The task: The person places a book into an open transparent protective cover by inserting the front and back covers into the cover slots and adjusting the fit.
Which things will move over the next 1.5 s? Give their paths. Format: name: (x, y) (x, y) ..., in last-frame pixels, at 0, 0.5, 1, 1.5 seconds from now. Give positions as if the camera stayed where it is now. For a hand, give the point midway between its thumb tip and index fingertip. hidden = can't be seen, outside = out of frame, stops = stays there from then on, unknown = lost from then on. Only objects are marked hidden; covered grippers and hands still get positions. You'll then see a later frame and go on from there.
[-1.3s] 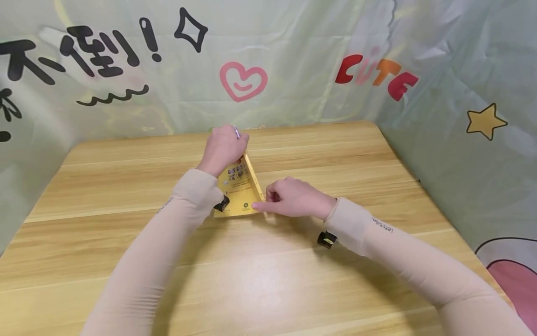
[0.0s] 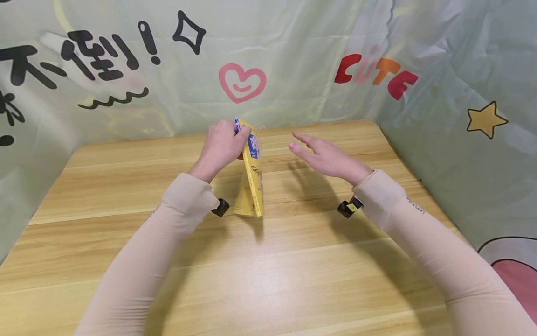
yellow book in clear cover: (251, 173) (275, 170) (267, 188) (260, 201)
left hand: (251, 135) (258, 127) (251, 151) (239, 178)
right hand: (295, 138) (309, 123) (316, 120) (311, 127)

